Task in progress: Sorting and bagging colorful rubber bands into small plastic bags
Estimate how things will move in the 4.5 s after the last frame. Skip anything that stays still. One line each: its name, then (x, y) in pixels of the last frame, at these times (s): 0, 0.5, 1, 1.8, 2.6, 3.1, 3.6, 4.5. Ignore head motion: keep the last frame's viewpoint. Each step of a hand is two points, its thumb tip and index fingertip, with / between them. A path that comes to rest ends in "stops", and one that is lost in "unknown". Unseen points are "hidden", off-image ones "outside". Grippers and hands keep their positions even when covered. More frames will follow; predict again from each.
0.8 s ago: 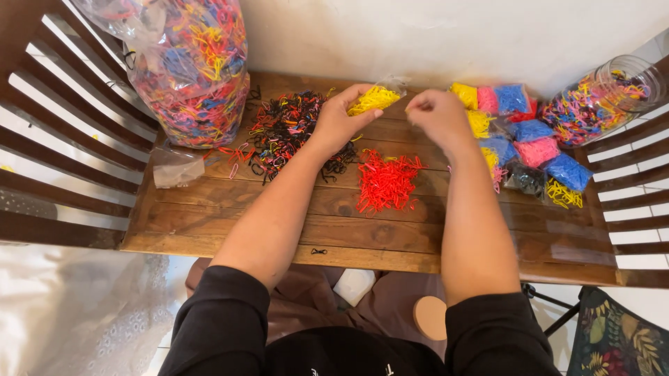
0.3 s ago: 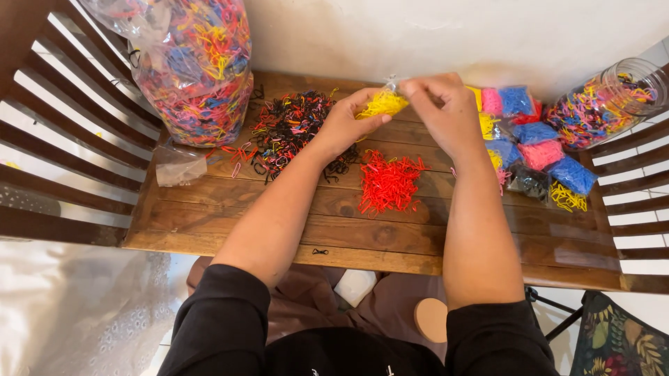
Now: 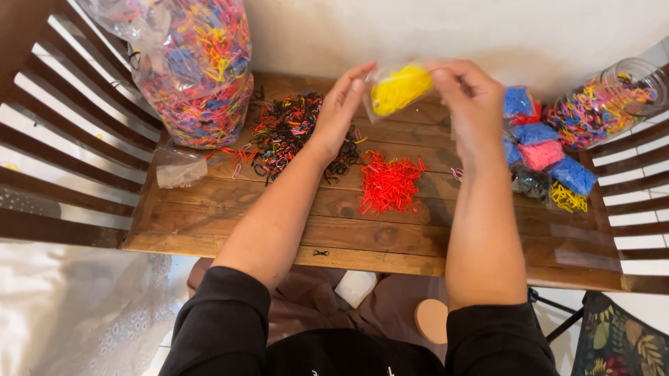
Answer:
small bag of yellow rubber bands: (399, 89) (414, 88) (392, 116) (388, 118) (386, 100) (443, 115) (425, 133) hidden
left hand: (361, 83)/(373, 68) (352, 78)/(357, 66) (395, 136)/(400, 105) (391, 112)/(394, 115) (374, 94)/(371, 80) (371, 93)/(377, 85) (370, 79)/(370, 76) (178, 169)/(175, 169)
right hand: (436, 75)/(432, 64) (442, 78)/(439, 77) (406, 96)/(405, 98) (399, 91)/(402, 67) (373, 107)/(381, 63) (454, 98)/(463, 79) (364, 136)/(360, 129) (405, 136)/(402, 135)

